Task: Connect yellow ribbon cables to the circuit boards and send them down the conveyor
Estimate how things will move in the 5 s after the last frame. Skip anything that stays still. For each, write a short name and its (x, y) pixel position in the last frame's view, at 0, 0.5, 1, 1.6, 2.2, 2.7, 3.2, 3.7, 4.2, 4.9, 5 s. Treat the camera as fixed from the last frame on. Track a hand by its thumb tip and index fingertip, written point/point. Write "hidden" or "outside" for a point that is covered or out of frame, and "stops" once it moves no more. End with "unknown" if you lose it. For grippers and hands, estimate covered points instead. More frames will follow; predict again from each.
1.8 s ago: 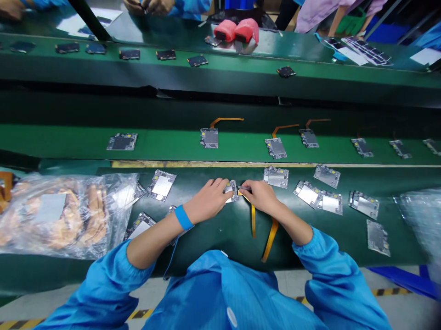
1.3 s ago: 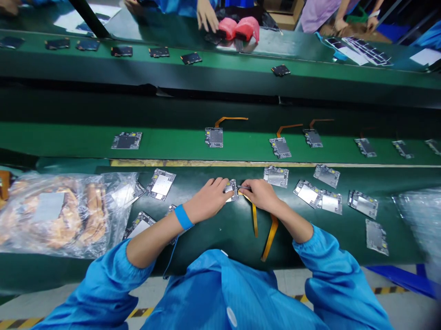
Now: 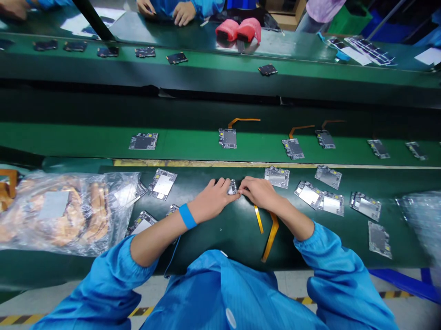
circuit board: (232, 188) (212, 159) (205, 139) stops
circuit board: (144, 141) (144, 141) (159, 142) (182, 150) (233, 195) (234, 194) stops
yellow ribbon cable: (257, 213) (236, 154) (221, 120) stops
yellow ribbon cable: hidden hidden hidden hidden (274, 224) (264, 214) (255, 212) (255, 211) (255, 211) (258, 214) (258, 215)
bunch of yellow ribbon cables: (271, 238) (271, 238) (274, 233) (283, 238) (288, 242) (282, 242) stops
left hand: (227, 198)/(239, 194) (208, 167)/(214, 145) (155, 153)/(165, 135) (179, 154)/(184, 136) (225, 205)/(234, 188) (227, 202)/(235, 199) (226, 203)/(231, 197) (226, 202)/(231, 197) (226, 202)/(231, 197) (229, 202)/(240, 198) (228, 202)/(239, 198)
right hand: (240, 190)/(241, 192) (262, 186)/(260, 189) (273, 209)/(276, 205) (274, 210)/(272, 213) (267, 208)/(267, 211) (251, 198)/(251, 203) (245, 195)/(244, 197) (246, 195)/(244, 198) (245, 195)/(244, 199) (243, 191)/(241, 193) (242, 190)/(239, 195)

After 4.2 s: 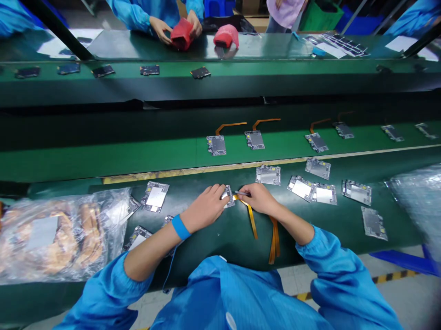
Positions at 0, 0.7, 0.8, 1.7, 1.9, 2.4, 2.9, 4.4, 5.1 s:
circuit board: (227, 196) (227, 194) (226, 194) (221, 194) (191, 160) (198, 147) stops
circuit board: (156, 196) (156, 196) (156, 196) (156, 196) (156, 196) (156, 192) (201, 195) (223, 198) (224, 198)
yellow ribbon cable: (250, 212) (252, 215) (252, 216) (246, 204) (217, 148) (208, 122) stops
bunch of yellow ribbon cables: (274, 240) (274, 240) (274, 240) (274, 240) (274, 240) (274, 231) (272, 233) (271, 241) (271, 241)
left hand: (221, 206)/(226, 201) (224, 206)/(235, 200) (223, 205)/(234, 200) (215, 203)/(225, 187) (195, 172)/(193, 151) (165, 195)/(155, 179) (199, 203)/(207, 186) (217, 206)/(225, 202) (219, 205)/(225, 202)
right hand: (240, 197)/(239, 201) (237, 193)/(235, 195) (236, 192)/(234, 197) (257, 189)/(255, 193) (264, 191)/(263, 195) (274, 205)/(273, 207) (267, 205)/(271, 210) (237, 197)/(238, 201) (237, 197)/(236, 200)

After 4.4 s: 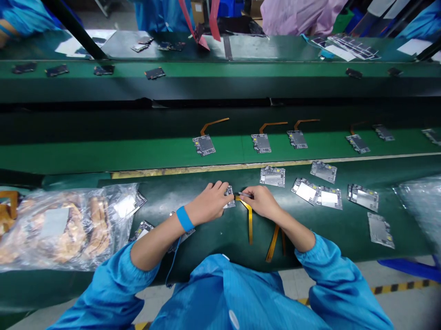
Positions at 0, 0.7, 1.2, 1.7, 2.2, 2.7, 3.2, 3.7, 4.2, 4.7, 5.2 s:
circuit board: (227, 197) (227, 197) (228, 194) (228, 194) (210, 180) (234, 152) stops
circuit board: (178, 234) (178, 234) (178, 234) (178, 234) (178, 234) (178, 225) (194, 219) (231, 206) stops
yellow ribbon cable: (249, 213) (251, 214) (251, 213) (252, 218) (234, 179) (261, 147) stops
yellow ribbon cable: hidden hidden hidden hidden hidden hidden hidden hidden (267, 229) (256, 224) (257, 225)
bunch of yellow ribbon cables: (274, 242) (274, 242) (274, 242) (274, 242) (274, 242) (277, 231) (276, 232) (275, 230) (270, 243) stops
left hand: (220, 205)/(228, 201) (222, 204)/(228, 202) (226, 203)/(235, 201) (225, 203)/(234, 201) (207, 188)/(219, 168) (185, 229)/(185, 210) (190, 228)/(199, 212) (229, 217)/(237, 205) (230, 214)/(237, 211) (227, 213)/(232, 210) (228, 214)/(231, 211)
right hand: (241, 197)/(241, 201) (240, 197)/(239, 200) (239, 197)/(238, 198) (237, 196)/(237, 198) (254, 191)/(253, 195) (272, 207)/(275, 208) (276, 207)/(275, 206) (276, 206)/(278, 210) (251, 209)/(253, 215) (246, 204)/(247, 210) (246, 204)/(247, 209)

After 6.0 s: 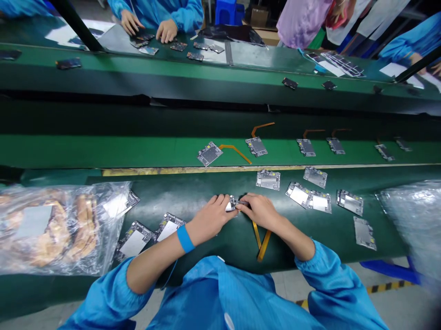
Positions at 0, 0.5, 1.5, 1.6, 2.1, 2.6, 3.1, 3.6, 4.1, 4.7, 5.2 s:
circuit board: (231, 204) (231, 204) (184, 144) stops
circuit board: (269, 180) (269, 180) (269, 180) (271, 180) (271, 180) (220, 199) (217, 199) stops
yellow ribbon cable: (255, 226) (256, 227) (209, 134) stops
yellow ribbon cable: hidden hidden hidden hidden hidden (276, 234) (239, 225) (233, 217) (231, 217) (229, 220) (233, 222)
bunch of yellow ribbon cables: (265, 245) (265, 245) (267, 233) (266, 237) (267, 237) (269, 243) (267, 246) stops
left hand: (225, 213)/(237, 209) (226, 214)/(237, 210) (252, 186)/(257, 175) (261, 185)/(269, 175) (260, 185)/(272, 176) (209, 207)/(222, 194) (215, 209)/(223, 203) (215, 208)/(219, 203) (217, 207)/(219, 204) (216, 206)/(227, 201) (217, 207)/(227, 202)
right hand: (239, 204)/(240, 207) (239, 206)/(239, 208) (267, 207)/(268, 210) (264, 211)/(264, 208) (266, 210)/(265, 214) (265, 210)/(263, 214) (237, 202)/(238, 203) (232, 198)/(232, 200) (231, 198)/(231, 201) stops

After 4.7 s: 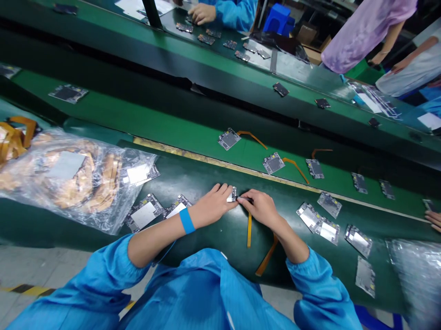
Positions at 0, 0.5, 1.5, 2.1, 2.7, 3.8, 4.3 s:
circuit board: (231, 194) (231, 194) (203, 130) stops
circuit board: (178, 206) (178, 206) (178, 206) (201, 209) (234, 206) (231, 203) (230, 203)
yellow ribbon cable: (249, 220) (253, 223) (257, 133) stops
yellow ribbon cable: hidden hidden hidden hidden hidden (256, 234) (245, 226)
bunch of yellow ribbon cables: (267, 258) (267, 258) (271, 246) (267, 251) (271, 247) (273, 261) (273, 261)
left hand: (227, 202)/(237, 201) (227, 203)/(237, 202) (187, 184)/(188, 173) (184, 217)/(192, 204) (213, 214)/(229, 206) (218, 213)/(228, 205) (220, 210)/(227, 206)
right hand: (240, 198)/(239, 202) (239, 199)/(239, 201) (276, 219)/(274, 220) (272, 227)/(270, 226) (278, 225)/(274, 228) (253, 215)/(250, 216) (240, 206)/(239, 211)

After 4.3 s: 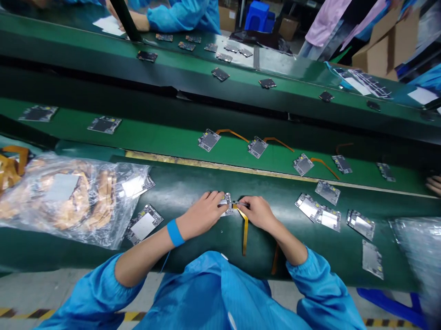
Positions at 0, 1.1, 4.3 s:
circuit board: (225, 204) (224, 201) (224, 135)
circuit board: (105, 124) (105, 124) (181, 146)
yellow ribbon cable: (246, 225) (246, 227) (235, 113)
bunch of yellow ribbon cables: (276, 258) (276, 258) (282, 237)
left hand: (219, 212)/(226, 207) (221, 214)/(234, 208) (180, 156)/(191, 139)
right hand: (238, 205)/(238, 210) (237, 206)/(237, 208) (275, 213)/(271, 212)

